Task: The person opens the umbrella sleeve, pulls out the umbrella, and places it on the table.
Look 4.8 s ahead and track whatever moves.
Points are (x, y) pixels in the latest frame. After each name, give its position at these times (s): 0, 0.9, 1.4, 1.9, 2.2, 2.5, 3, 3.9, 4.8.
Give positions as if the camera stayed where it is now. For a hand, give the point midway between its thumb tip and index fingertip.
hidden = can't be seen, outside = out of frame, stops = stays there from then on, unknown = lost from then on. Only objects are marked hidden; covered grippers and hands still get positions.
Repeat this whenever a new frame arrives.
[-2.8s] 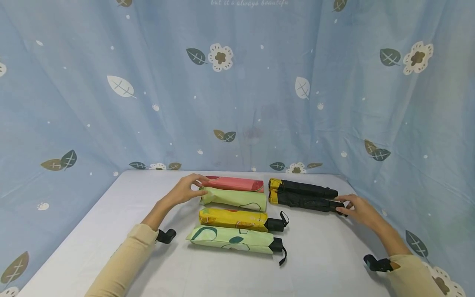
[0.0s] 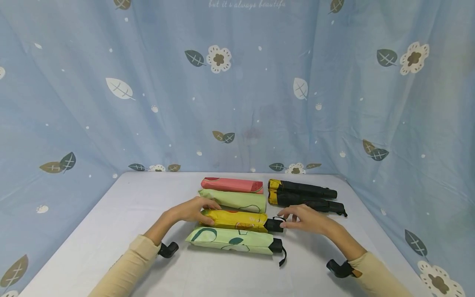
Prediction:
yellow printed umbrella sleeve: (234, 219) (234, 220) (235, 220) (236, 218) (236, 214) stops
black and pink folded umbrella: (274, 225) (274, 224) (274, 223) (274, 221) (275, 217) (276, 215) stops
right hand: (279, 224) (270, 229) (268, 229) (269, 227) (270, 221) (270, 219) stops

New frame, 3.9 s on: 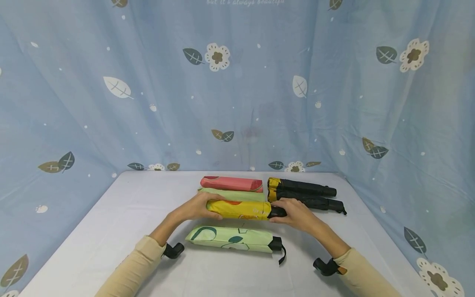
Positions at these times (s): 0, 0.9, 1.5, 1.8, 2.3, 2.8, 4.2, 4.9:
left hand: (223, 212) (222, 213) (221, 213) (222, 213) (224, 212) (224, 212) (217, 212) (211, 210)
right hand: (269, 216) (270, 214) (271, 214) (271, 214) (272, 214) (273, 211) (287, 212) (292, 212)

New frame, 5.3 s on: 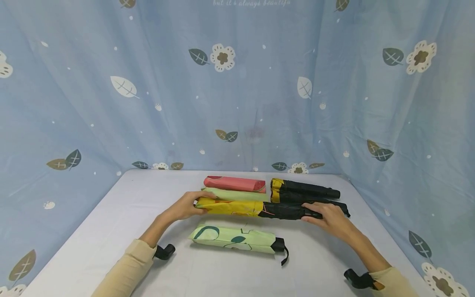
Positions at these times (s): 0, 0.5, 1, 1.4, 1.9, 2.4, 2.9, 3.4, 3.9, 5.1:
yellow printed umbrella sleeve: (230, 207) (230, 208) (231, 210) (234, 211) (235, 212) (235, 212) (236, 212) (235, 213) (235, 218) (235, 218)
black and pink folded umbrella: (287, 211) (297, 211) (308, 211) (313, 212) stops
left hand: (208, 207) (207, 209) (209, 211) (213, 210) (215, 209) (213, 204) (210, 203) (208, 201) (215, 212) (213, 235)
right hand: (303, 214) (320, 216) (335, 216) (340, 217) (340, 218) (339, 218) (342, 219) (337, 214) (318, 216) (287, 230)

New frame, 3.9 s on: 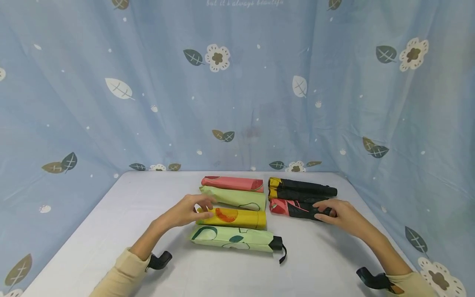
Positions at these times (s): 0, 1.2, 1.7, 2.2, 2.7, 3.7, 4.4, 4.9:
yellow printed umbrella sleeve: (232, 218) (232, 218) (232, 218) (234, 215) (234, 210) stops
light green fruit-print umbrella sleeve: (232, 238) (232, 238) (234, 238) (236, 237) (237, 231) (238, 227) (238, 222) (240, 221)
black and yellow folded umbrella: (276, 243) (276, 243) (276, 243) (276, 239) (276, 233) (278, 229) (282, 223) (284, 222)
left hand: (213, 212) (211, 235) (210, 238) (213, 237) (214, 233) (212, 230) (215, 223) (218, 223)
right hand: (315, 214) (284, 229) (273, 240) (272, 242) (271, 237) (274, 232) (279, 226) (277, 225)

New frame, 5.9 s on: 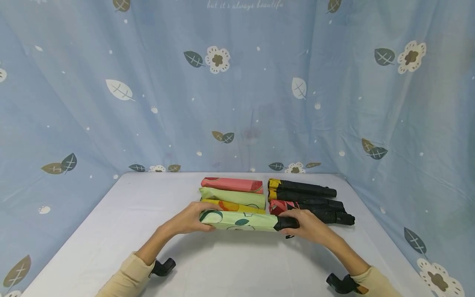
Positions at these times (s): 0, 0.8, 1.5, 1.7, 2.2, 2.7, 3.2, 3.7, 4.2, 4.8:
black and yellow folded umbrella: (286, 223) (287, 222) (288, 226) (289, 226) (291, 227) (297, 224) (303, 224) (308, 224) stops
right hand: (279, 226) (279, 224) (279, 228) (280, 228) (289, 228) (307, 228) (322, 229) (332, 230) stops

